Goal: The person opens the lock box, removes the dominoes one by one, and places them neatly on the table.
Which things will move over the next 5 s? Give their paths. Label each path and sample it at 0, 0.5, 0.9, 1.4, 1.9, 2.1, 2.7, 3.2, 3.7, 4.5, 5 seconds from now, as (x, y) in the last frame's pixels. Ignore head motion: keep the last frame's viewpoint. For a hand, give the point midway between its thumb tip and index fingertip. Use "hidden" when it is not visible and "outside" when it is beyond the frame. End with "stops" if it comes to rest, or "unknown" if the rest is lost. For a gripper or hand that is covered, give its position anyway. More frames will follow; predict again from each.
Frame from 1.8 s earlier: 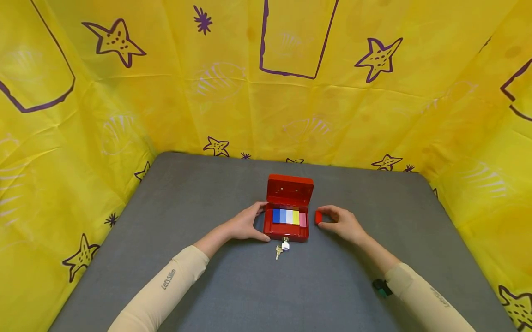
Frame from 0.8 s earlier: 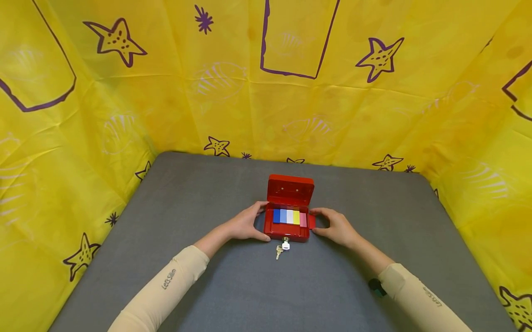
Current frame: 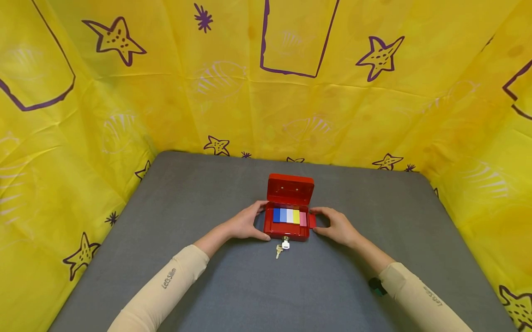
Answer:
right hand: (310, 221) (310, 222) (311, 220) (314, 212) (309, 205) (304, 204) (291, 205) (280, 213) (274, 218) (271, 223) (270, 223)

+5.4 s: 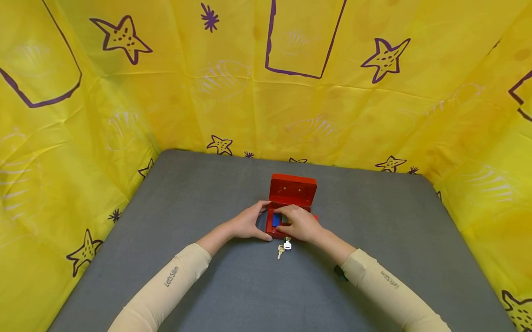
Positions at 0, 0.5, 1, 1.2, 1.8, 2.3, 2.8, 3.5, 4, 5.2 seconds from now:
dark blue domino: (277, 219) (277, 219) (277, 219) (278, 219) (284, 218) (290, 216) (301, 215) (318, 217) (324, 220) (323, 222)
right hand: (272, 222) (272, 221) (273, 221) (273, 221) (280, 219) (288, 217) (299, 216) (317, 217) (322, 220) (321, 224)

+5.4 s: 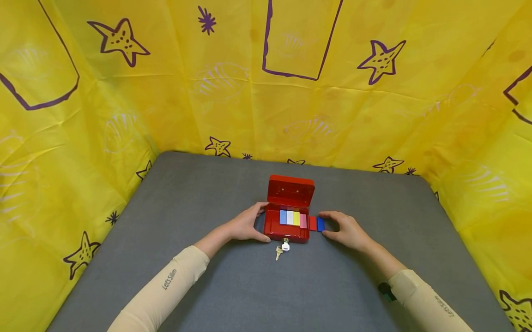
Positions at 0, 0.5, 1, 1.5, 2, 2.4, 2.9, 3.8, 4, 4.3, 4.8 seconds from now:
right hand: (319, 224) (319, 224) (318, 220) (316, 213) (309, 209) (302, 208) (295, 210) (280, 219) (278, 220) (278, 222) (277, 225)

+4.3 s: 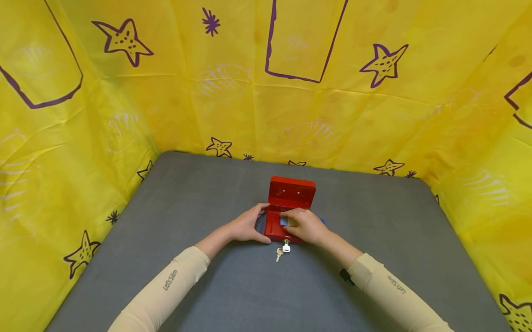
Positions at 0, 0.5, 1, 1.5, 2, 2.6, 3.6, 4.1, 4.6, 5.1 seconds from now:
light blue domino: (283, 220) (283, 223) (282, 222) (282, 223) (285, 220) (293, 218) (313, 216) (323, 219) (331, 222) (331, 225)
right hand: (279, 223) (277, 226) (278, 224) (279, 225) (282, 222) (291, 220) (312, 218) (322, 221) (330, 224) (330, 227)

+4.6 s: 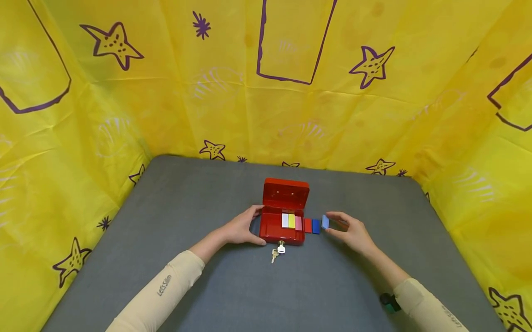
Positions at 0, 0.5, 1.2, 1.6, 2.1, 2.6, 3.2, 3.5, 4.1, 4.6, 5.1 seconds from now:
right hand: (324, 224) (324, 227) (323, 228) (322, 228) (322, 227) (320, 223) (318, 217) (314, 215) (298, 214) (286, 218) (281, 221)

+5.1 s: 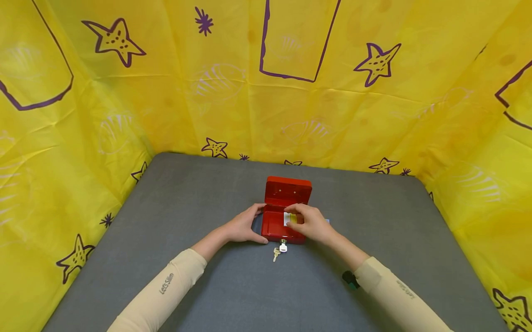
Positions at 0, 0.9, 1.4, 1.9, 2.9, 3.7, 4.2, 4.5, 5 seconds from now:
white domino: (287, 219) (286, 222) (285, 222) (285, 222) (288, 218) (302, 214) (320, 217) (329, 220) (336, 224)
right hand: (283, 220) (280, 225) (278, 226) (279, 225) (284, 220) (301, 215) (318, 218) (327, 222) (333, 227)

